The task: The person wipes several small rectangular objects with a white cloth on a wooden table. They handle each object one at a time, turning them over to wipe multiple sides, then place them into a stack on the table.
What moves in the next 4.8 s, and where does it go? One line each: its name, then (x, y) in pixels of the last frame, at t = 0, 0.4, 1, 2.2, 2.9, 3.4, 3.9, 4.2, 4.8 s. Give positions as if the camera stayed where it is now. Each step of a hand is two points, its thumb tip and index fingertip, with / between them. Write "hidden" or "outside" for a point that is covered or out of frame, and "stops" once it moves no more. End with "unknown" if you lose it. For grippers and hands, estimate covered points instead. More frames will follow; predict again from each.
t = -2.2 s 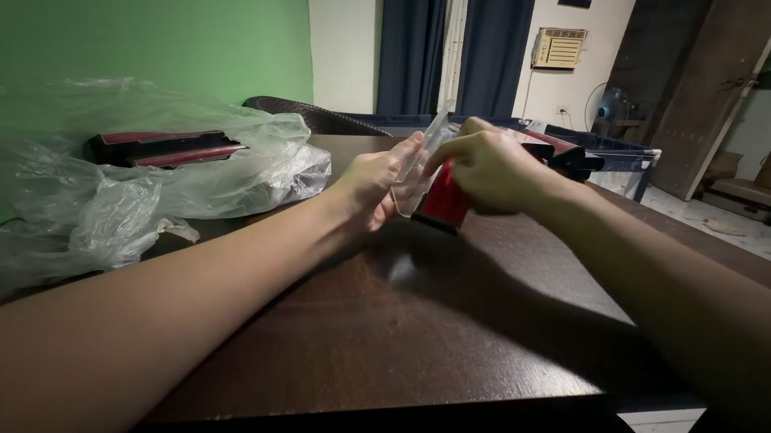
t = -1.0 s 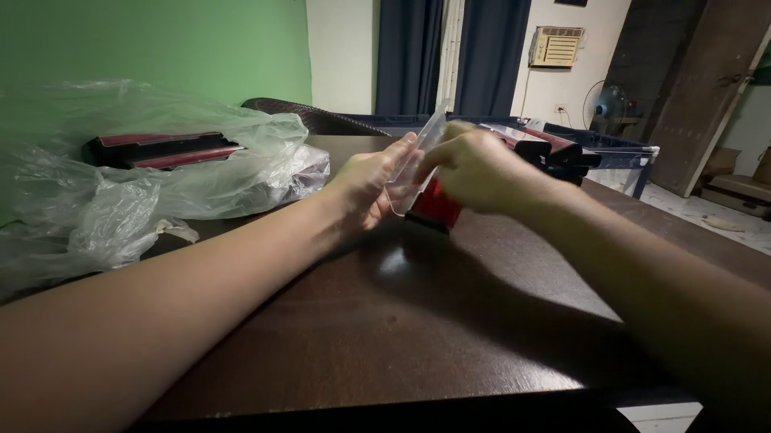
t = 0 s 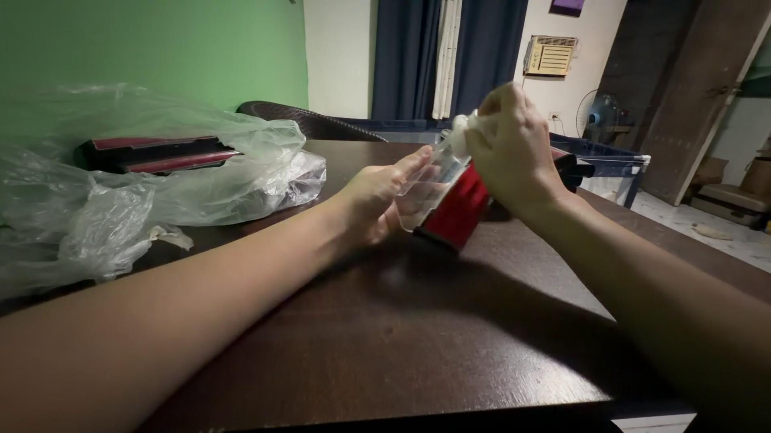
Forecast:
red and black case with clear lid: (446, 192) (432, 190) (426, 176) (429, 189) (433, 188) (441, 187) (442, 190) (436, 185) (438, 194)
small white cloth: (465, 130) (431, 160) hidden hidden hidden hidden hidden hidden hidden
left hand: (425, 149)/(439, 173) (412, 149)/(428, 171) (404, 136)/(418, 160) (411, 147)/(424, 169) (411, 152)/(429, 164) (413, 158)/(426, 175) (416, 156)/(431, 171) (406, 154)/(426, 171) (403, 145)/(427, 177)
right hand: (476, 127)/(487, 114) (429, 179)/(434, 176) (416, 186)/(405, 192) (426, 180)/(419, 177) (432, 200)/(405, 209) (467, 168)/(448, 175) (466, 161)/(450, 168) (421, 201)/(393, 211) (480, 165)/(457, 168)

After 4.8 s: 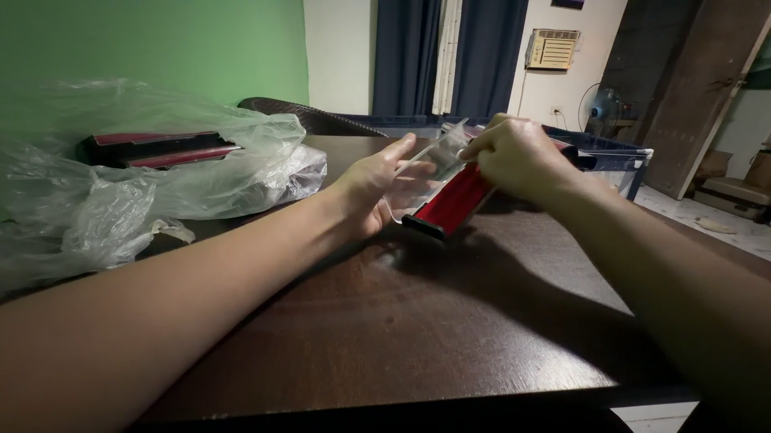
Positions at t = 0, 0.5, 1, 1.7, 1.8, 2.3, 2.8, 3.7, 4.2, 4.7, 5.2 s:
red and black case with clear lid: (443, 186) (430, 171) (426, 167) (432, 180) (436, 179) (446, 180) (433, 180) (434, 148) (425, 139) (428, 136) (430, 132)
small white cloth: hidden hidden hidden hidden hidden hidden hidden (492, 118) (432, 139) (439, 135) (469, 149)
left hand: (409, 136)/(432, 170) (386, 142)/(425, 165) (394, 144)/(426, 160) (411, 135)/(429, 154) (416, 137)/(429, 159) (422, 142)/(437, 159) (415, 138)/(429, 159) (452, 163)/(419, 130) (430, 159)/(420, 115) (422, 156)/(432, 116) (419, 140)/(421, 114)
right hand: (487, 158)/(463, 161) (443, 169)/(421, 172) (436, 179)/(412, 194) (451, 169)/(423, 178) (457, 160)/(439, 162) (481, 148)/(470, 148) (446, 176)/(430, 180) (466, 122)/(474, 129) (448, 141)/(439, 141) (451, 138)/(440, 133) (452, 130)/(446, 141)

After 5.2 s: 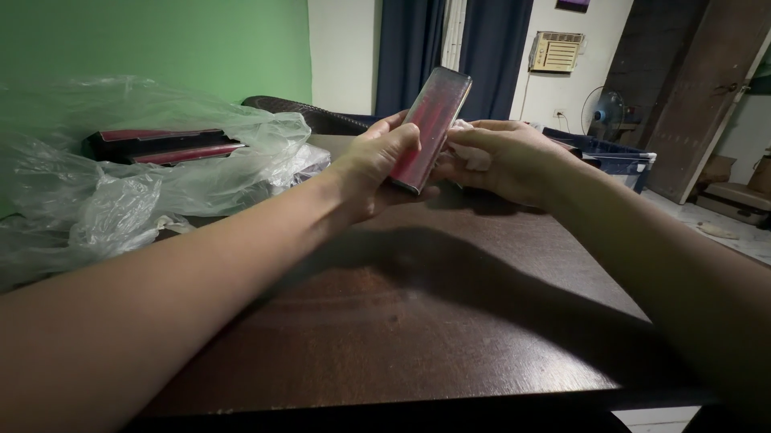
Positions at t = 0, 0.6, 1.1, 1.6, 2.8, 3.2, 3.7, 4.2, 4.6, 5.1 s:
red and black case with clear lid: (430, 130) (427, 139) (424, 142) (425, 153) (431, 135) (433, 142) (436, 137) (434, 138) (452, 134) (448, 144)
small white cloth: (469, 147) (468, 151) (470, 132) (464, 119) (442, 123) (448, 123) (471, 101) (457, 117) (495, 97) (489, 96)
left hand: (419, 138)/(421, 112) (417, 152)/(430, 121) (409, 130)/(427, 129) (402, 137)/(433, 135) (436, 145)/(442, 125) (442, 159)/(429, 127) (439, 155)/(429, 122) (439, 152)/(434, 127) (448, 160)/(443, 124) (448, 163)/(445, 134)
right hand: (452, 128)/(446, 139) (453, 136)/(448, 143) (465, 131)/(467, 133) (480, 150)/(459, 110) (453, 128)/(442, 121) (466, 126)/(447, 119) (487, 106)/(474, 107) (460, 121)/(459, 125) (497, 103)/(493, 97) (493, 100)/(488, 97)

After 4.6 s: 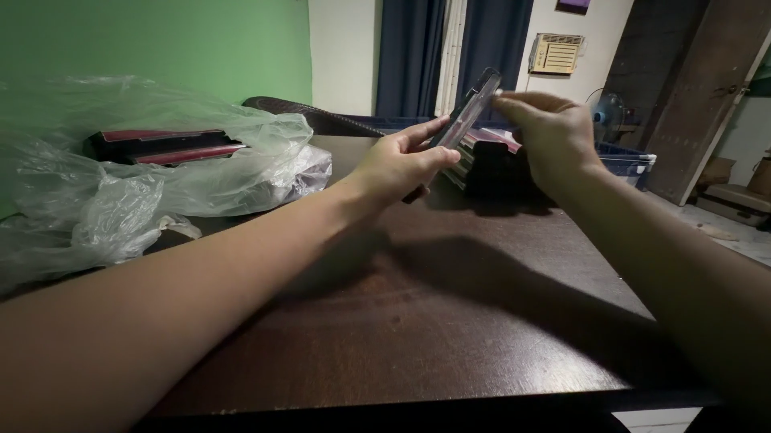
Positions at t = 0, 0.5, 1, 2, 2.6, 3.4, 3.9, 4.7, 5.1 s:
red and black case with clear lid: (454, 133) (451, 143) (451, 140) (451, 154) (446, 147) (444, 148) (436, 151) stops
small white cloth: (498, 96) (492, 95) (518, 86) (488, 108) (494, 103) (471, 113) (438, 140) (472, 115) (452, 129)
left hand: (450, 159)/(445, 123) (450, 162)/(448, 133) (453, 155)/(455, 130) (450, 176)/(449, 138) (446, 158)/(454, 146) (447, 158)/(450, 143) (443, 156)/(449, 148) (455, 157)/(455, 153) (455, 192)/(460, 171)
right hand: (500, 102)/(496, 96) (496, 99)/(491, 97) (520, 92)/(516, 79) (496, 116)/(491, 105) (504, 107)/(497, 99) (478, 115)/(473, 111) (451, 143)/(443, 141) (478, 118)/(472, 116) (457, 141)/(451, 138)

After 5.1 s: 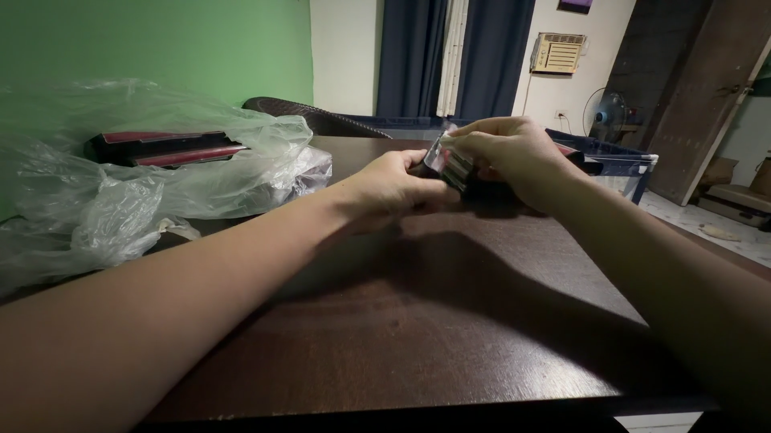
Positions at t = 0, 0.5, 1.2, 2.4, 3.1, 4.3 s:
red and black case with clear lid: (436, 156) (423, 160) (427, 168) (411, 149) (413, 143) (418, 139)
small white cloth: (451, 131) (430, 139) (424, 134) (404, 156) hidden (440, 126)
left hand: (454, 194)/(459, 173) (438, 165)/(440, 171) (438, 150)/(440, 156) (385, 139)/(425, 142) (386, 135)/(423, 133) (393, 139)/(433, 136)
right hand: (456, 143)/(450, 140) (446, 147)/(437, 146) (437, 142)/(425, 138) (428, 165)/(402, 157) (422, 167)/(401, 147) (449, 151)/(427, 130)

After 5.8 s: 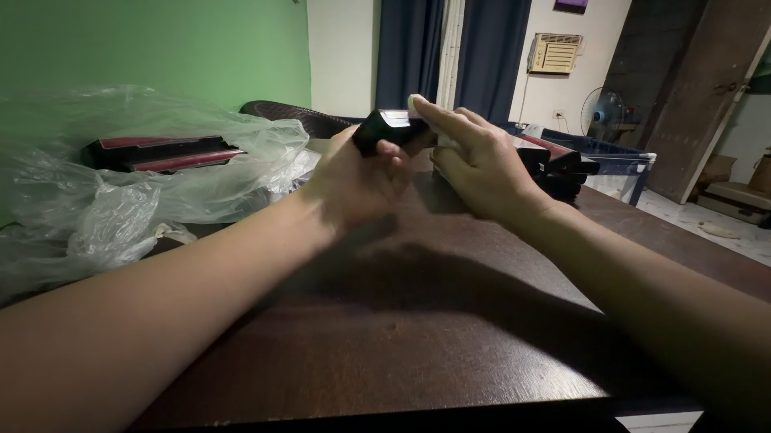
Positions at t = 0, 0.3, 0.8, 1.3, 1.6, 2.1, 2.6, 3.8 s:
red and black case with clear lid: (398, 129) (416, 123) (431, 123) (416, 134) (479, 137) (503, 102) (475, 126) (483, 139)
small white cloth: (417, 106) (401, 125) (510, 92) (467, 173) (513, 159) hidden hidden (323, 123)
left hand: (383, 119)/(408, 118) (383, 125)/(400, 129) (385, 133)/(409, 136) (398, 127)/(413, 122) (473, 117)/(478, 138) (494, 133)/(463, 127) (487, 149)/(478, 147) (224, 193)/(212, 192)
right hand: (442, 152)/(417, 101) (431, 157)/(395, 108) (509, 89)/(498, 95) (461, 117)/(431, 168) (481, 118)/(479, 152) (553, 141)/(524, 109) (528, 151)/(497, 129) (322, 110)/(327, 122)

